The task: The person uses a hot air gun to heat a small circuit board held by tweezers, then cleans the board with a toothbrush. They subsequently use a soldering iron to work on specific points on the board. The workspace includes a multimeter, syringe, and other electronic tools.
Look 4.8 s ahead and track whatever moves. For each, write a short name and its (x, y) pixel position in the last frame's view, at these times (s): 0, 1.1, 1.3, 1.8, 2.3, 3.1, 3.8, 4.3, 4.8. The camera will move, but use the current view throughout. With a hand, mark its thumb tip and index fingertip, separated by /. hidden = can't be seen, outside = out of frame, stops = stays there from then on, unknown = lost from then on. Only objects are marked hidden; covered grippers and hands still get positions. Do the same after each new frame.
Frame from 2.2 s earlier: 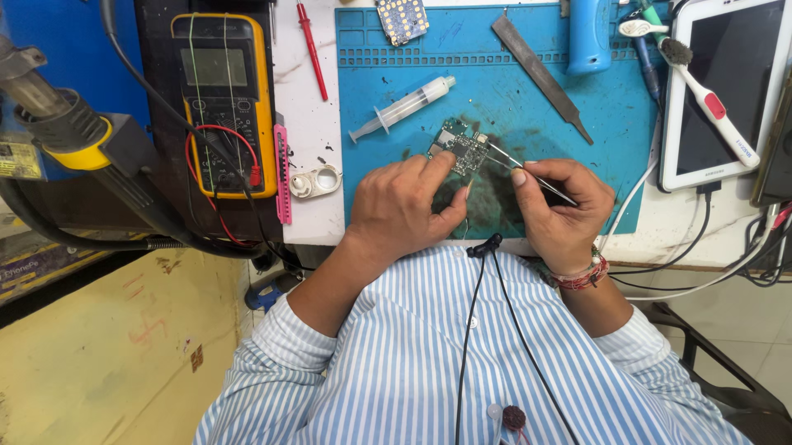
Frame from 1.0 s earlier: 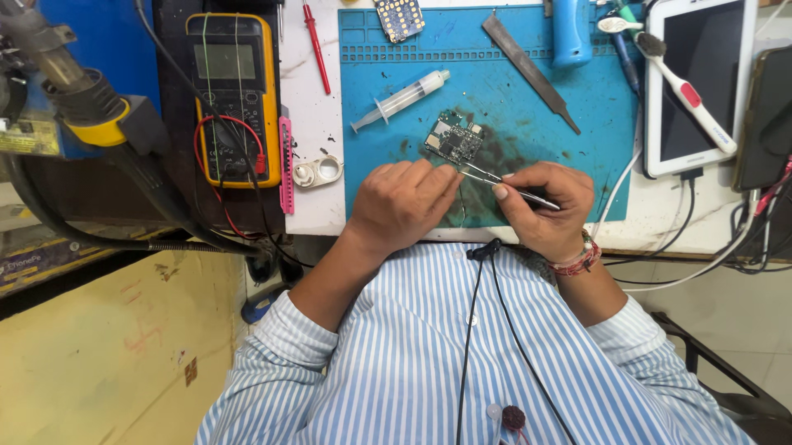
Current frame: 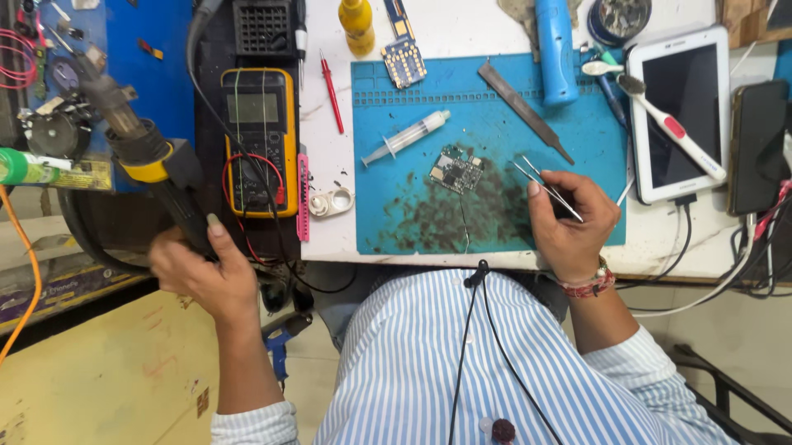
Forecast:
black and yellow hot air gun: (150, 167) (382, 171) (223, 159) (142, 152) (147, 161) stops
metal tweezers: (549, 189) (348, 236) (356, 230) (546, 160) (566, 187) (535, 175) (533, 176) (527, 177) (499, 190)
clear plastic syringe: (410, 136) (410, 136) (410, 136) (410, 136) (410, 136) (438, 157) (439, 158) (397, 129) (387, 131)
left hand: (215, 222)/(186, 227) (343, 265)/(311, 244) (260, 232)/(219, 229) (203, 209)/(178, 212) (412, 151)/(395, 118) (422, 168)/(418, 149) (422, 168)/(419, 151) (390, 152)/(379, 120) (445, 196)/(439, 177)
right hand: (535, 182)/(546, 175) (369, 252)/(333, 246) (372, 252)/(350, 246) (519, 178)/(532, 152) (540, 177)/(548, 167) (518, 172)/(519, 159) (514, 174)/(515, 161) (506, 175)/(512, 162) (482, 185)/(494, 183)

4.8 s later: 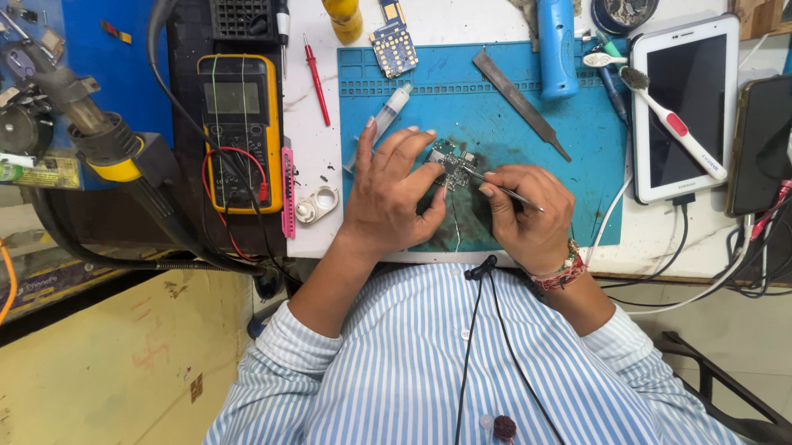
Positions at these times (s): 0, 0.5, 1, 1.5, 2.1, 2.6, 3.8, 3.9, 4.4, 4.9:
black and yellow hot air gun: (118, 167) (118, 167) (118, 167) (118, 167) (106, 146) (101, 134) (159, 155) (168, 159) (429, 137) (407, 110)
metal tweezers: (500, 187) (494, 189) (494, 189) (517, 185) (530, 159) (517, 173) (519, 185) (518, 186) (510, 198) (508, 198)
right hand: (482, 182)/(494, 179) (478, 184)/(487, 181) (477, 184)/(489, 181) (496, 176)/(507, 164) (519, 162)/(530, 146) (503, 173)/(511, 157) (505, 186)/(511, 170) (504, 187)/(508, 173) (495, 199)/(498, 185) (495, 201)/(498, 187)

